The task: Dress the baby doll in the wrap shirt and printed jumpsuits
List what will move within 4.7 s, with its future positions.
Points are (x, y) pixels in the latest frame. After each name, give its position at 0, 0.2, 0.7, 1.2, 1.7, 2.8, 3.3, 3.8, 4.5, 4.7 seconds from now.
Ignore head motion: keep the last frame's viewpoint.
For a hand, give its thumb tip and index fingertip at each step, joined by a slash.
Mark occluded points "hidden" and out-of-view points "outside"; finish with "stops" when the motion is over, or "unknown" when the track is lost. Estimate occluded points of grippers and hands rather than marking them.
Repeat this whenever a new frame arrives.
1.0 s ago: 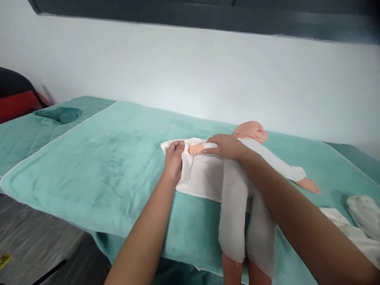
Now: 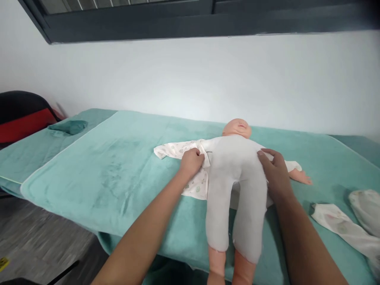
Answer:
baby doll: (236, 162) (231, 159) (223, 162) (219, 162) (220, 162) (208, 158) (207, 151) (211, 170) stops
white printed wrap shirt: (201, 173) (199, 169) (195, 164) (193, 163) (196, 160) (233, 179) (251, 177) (232, 168) (199, 172) (203, 172)
left hand: (203, 155)/(200, 158) (211, 141)/(209, 146) (171, 162)/(172, 149) (163, 157)/(169, 147) (190, 169)/(192, 176) (236, 143)/(243, 141) (240, 151)/(239, 144) (224, 130)/(230, 129) unknown
right hand: (258, 153)/(261, 152) (248, 158)/(252, 147) (243, 157)/(243, 150) (241, 163)/(242, 161) (242, 163)/(243, 162) (254, 160)/(257, 164) (291, 149)/(280, 149) (252, 178)/(240, 153) (206, 202)/(200, 193) (219, 192)/(216, 183)

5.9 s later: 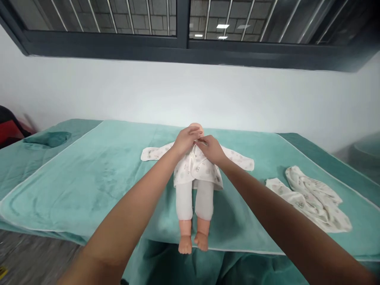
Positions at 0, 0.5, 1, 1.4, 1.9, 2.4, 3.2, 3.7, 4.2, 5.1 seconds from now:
baby doll: (195, 167) (195, 167) (195, 167) (195, 167) (195, 167) (195, 167) (195, 167) (196, 167) (206, 156) (199, 187)
white printed wrap shirt: (197, 163) (198, 159) (196, 159) (197, 160) (197, 160) (197, 162) (196, 161) (198, 163) (207, 150) (198, 168)
left hand: (197, 137)/(198, 132) (176, 163)/(178, 164) (152, 159)/(151, 151) (145, 160)/(146, 152) (161, 177)/(164, 166) (173, 187)/(177, 173) (170, 187)/(173, 177) (176, 172)/(175, 164) (190, 157)/(185, 150) (181, 204)/(183, 202)
right hand: (199, 144)/(198, 143) (219, 191)/(218, 182) (233, 175)/(233, 169) (232, 167)/(232, 161) (225, 196)/(226, 187) (218, 189)/(217, 181) (195, 183)/(189, 187) (219, 161)/(219, 163) (219, 151)/(213, 144) (307, 195)/(316, 195)

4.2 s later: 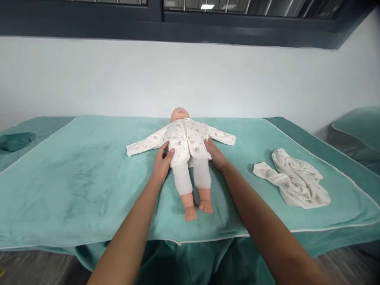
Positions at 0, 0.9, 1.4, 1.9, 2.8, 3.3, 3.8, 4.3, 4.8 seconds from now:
baby doll: (189, 147) (153, 191) stops
white printed jumpsuit pants: (296, 180) (295, 180) (243, 175) (205, 183) (217, 231) hidden (187, 261) (178, 268) (185, 245)
left hand: (174, 150)/(169, 143) (166, 201)/(169, 198) (187, 210)/(181, 188) (190, 202)/(191, 189) (187, 180)/(183, 172) unknown
right hand: (205, 140)/(199, 133) (292, 177)/(299, 175) (245, 173)/(242, 164) (202, 169)/(206, 162) (180, 191)/(191, 180) unknown

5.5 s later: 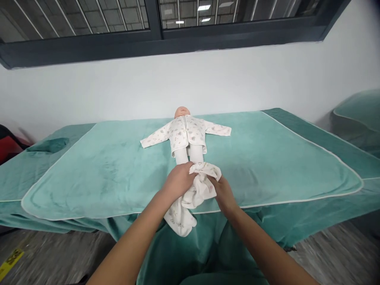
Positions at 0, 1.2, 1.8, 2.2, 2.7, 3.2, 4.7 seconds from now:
white printed jumpsuit pants: (193, 192) (194, 169) (184, 165) (183, 158) (184, 154) (186, 159) (190, 173)
left hand: (199, 173)/(200, 175) (199, 142)/(198, 140) (187, 144)/(185, 145) (187, 144)/(188, 142) (179, 135)/(180, 138) (181, 149)/(180, 149) (173, 168)/(176, 174)
right hand: (206, 175)/(203, 169) (204, 150)/(201, 147) (194, 153)/(191, 149) (189, 137)/(185, 135) (189, 153)/(185, 151) (192, 159)/(186, 156) (186, 164)/(185, 163)

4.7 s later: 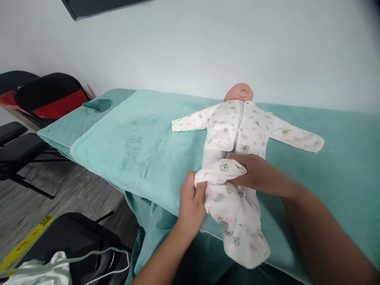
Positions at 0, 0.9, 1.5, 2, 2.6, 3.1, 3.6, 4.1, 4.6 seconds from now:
white printed wrap shirt: (238, 127) (238, 127) (238, 127) (238, 127) (238, 127) (236, 122) (263, 134) (212, 108) (212, 108)
white printed jumpsuit pants: (232, 202) (230, 194) (224, 179) (223, 177) (221, 176) (227, 179) (227, 179) (223, 179) (227, 182)
left hand: (204, 177)/(206, 187) (209, 175)/(200, 190) (204, 153)/(201, 160) (207, 170)/(196, 182) (208, 138)/(208, 134) (229, 145)/(228, 136) (184, 125)/(183, 128) (214, 163)/(215, 154) (217, 163)/(211, 160)
right hand: (226, 179)/(224, 175) (223, 160)/(224, 160) (230, 153)/(232, 150) (233, 152)/(235, 152) (231, 156)/(231, 144) (243, 141)/(257, 135) (319, 146)/(319, 154) (246, 170)/(251, 164) (251, 179)/(253, 176)

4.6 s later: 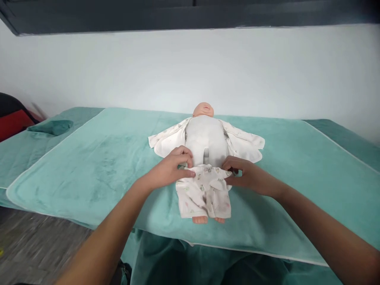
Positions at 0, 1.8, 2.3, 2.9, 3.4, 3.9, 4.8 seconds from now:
baby doll: (205, 144) (204, 142) (204, 139) (205, 139) (205, 139) (203, 139) (202, 136)
white printed jumpsuit pants: (205, 188) (202, 166) stops
left hand: (195, 174)/(190, 172) (189, 137)/(185, 140) (189, 144)/(190, 141) (187, 134)/(186, 137) (188, 136)/(187, 133) (187, 132)/(188, 130) (187, 120)/(186, 124)
right hand: (224, 181)/(225, 178) (218, 134)/(229, 141) unknown

